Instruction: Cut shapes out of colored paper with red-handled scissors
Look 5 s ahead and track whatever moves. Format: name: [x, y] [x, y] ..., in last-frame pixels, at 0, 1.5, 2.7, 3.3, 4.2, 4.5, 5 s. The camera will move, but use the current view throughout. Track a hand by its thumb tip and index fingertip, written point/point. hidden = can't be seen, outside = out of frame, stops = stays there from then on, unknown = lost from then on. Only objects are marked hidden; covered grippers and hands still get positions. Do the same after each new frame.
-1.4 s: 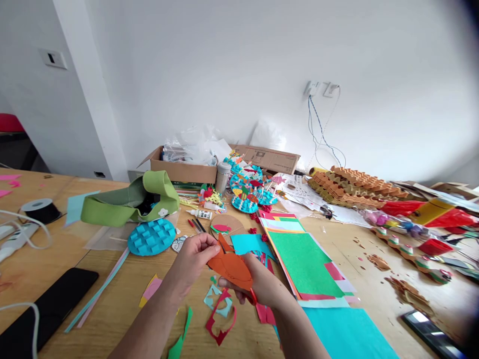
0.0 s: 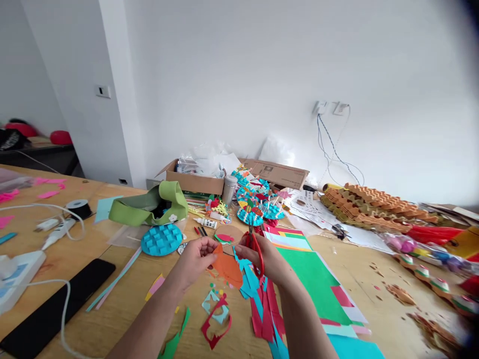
orange paper cutout: [227, 266] [226, 238] [214, 228] [204, 226] [210, 230] stops
red-handled scissors: [254, 249] [260, 238] [253, 241] [235, 263] [239, 257] stops
left hand: [220, 257]/[221, 252] [216, 225]/[226, 236] [228, 229]/[225, 230] [219, 224]/[214, 224] [226, 228]/[222, 233] stops
right hand: [233, 249]/[240, 251] [243, 231]/[245, 233] [240, 229]/[237, 233] [221, 249]/[223, 275] [223, 242]/[224, 267] stops

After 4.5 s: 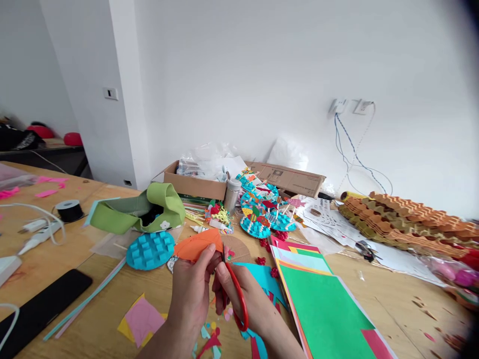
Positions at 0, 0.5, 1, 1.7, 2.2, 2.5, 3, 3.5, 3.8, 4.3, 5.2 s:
orange paper cutout: [198, 245] [199, 245] [199, 244] [199, 244] [199, 243] [198, 242] [199, 242] [200, 240] [201, 240] [204, 237] [206, 235]

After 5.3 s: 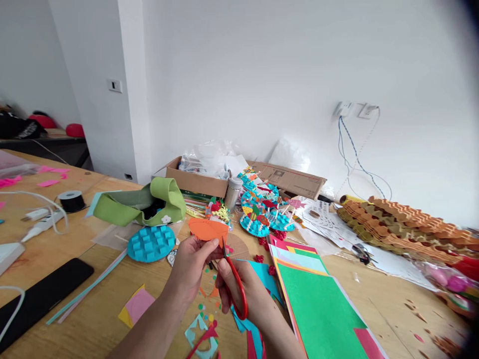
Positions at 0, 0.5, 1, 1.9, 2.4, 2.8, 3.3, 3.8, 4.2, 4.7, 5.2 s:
left hand: [224, 239]/[222, 238] [224, 239]/[223, 238] [222, 237]/[220, 238] [222, 237]/[220, 239] [221, 238]/[220, 240] [221, 238]/[219, 243] [221, 239]/[216, 247] [221, 241]/[217, 247] [221, 240]/[217, 246] [220, 240]/[217, 247] [220, 239]/[218, 242]

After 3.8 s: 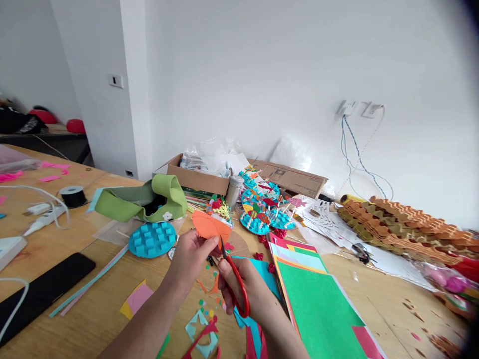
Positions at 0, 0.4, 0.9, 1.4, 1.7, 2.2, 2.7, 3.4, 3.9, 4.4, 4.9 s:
orange paper cutout: [210, 225] [210, 225] [210, 225] [210, 227] [194, 222] [218, 294] [206, 312] stops
red-handled scissors: [234, 274] [234, 274] [235, 275] [234, 276] [242, 292] [240, 339] outside hidden hidden hidden hidden
gray metal thermos: [234, 192] [234, 192] [234, 192] [234, 192] [234, 192] [234, 192] [234, 192] [232, 194] [238, 189] [242, 263] [291, 341]
gray thermos lid: [237, 179] [237, 179] [237, 179] [237, 179] [237, 179] [237, 179] [237, 179] [237, 179] [247, 173] [264, 235] [307, 319]
left hand: [222, 239]/[218, 244] [222, 237]/[218, 243] [221, 237]/[218, 244] [222, 236]/[219, 239] [213, 232]/[208, 231] [207, 301]/[204, 301] [195, 305]/[191, 301] [217, 256]/[215, 266] [223, 252]/[222, 253] [255, 284]/[241, 239] outside/[279, 306]
right hand: [217, 258]/[218, 288] [217, 260]/[219, 288] [220, 259]/[218, 290] [217, 260]/[219, 289] [225, 286]/[243, 302] unknown

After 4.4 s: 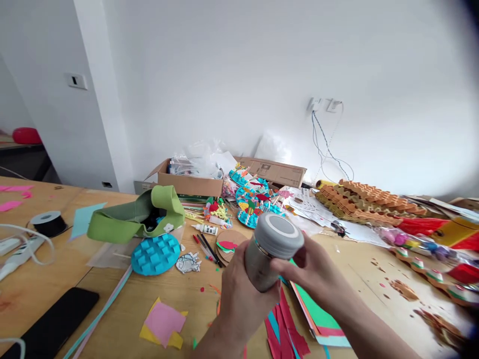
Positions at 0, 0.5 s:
gray metal thermos: [262, 263] [311, 320]
gray thermos lid: [279, 235] [344, 305]
left hand: [272, 278]/[251, 240] [323, 358]/[294, 293]
right hand: [271, 260]/[267, 224] [312, 289]/[301, 267]

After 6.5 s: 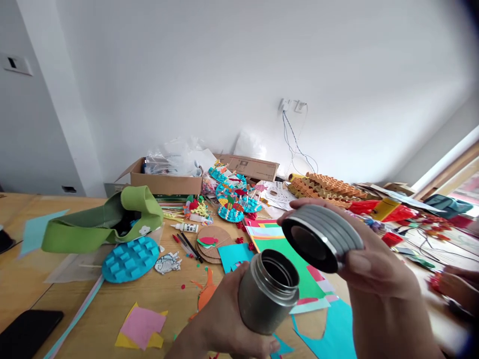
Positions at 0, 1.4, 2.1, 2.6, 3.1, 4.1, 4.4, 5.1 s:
gray metal thermos: [267, 294] [185, 250] [180, 248] [171, 245] [167, 242] [184, 240] [182, 240] [202, 237]
gray thermos lid: [320, 237] [243, 219] [228, 223] [211, 213] [203, 201] [223, 220] [222, 222] hidden
left hand: [284, 357]/[276, 286] [208, 259]/[200, 244] [204, 257]/[193, 247] [197, 252]/[185, 234] [194, 248]/[188, 253] [206, 250]/[197, 241] [207, 249]/[195, 242] [215, 253]/[198, 233]
right hand: [352, 259]/[298, 204] [235, 221]/[242, 214] [225, 220]/[230, 213] [209, 212]/[214, 205] [202, 197]/[203, 196] [218, 226]/[224, 211] [218, 228]/[223, 215] [199, 261]/[194, 219]

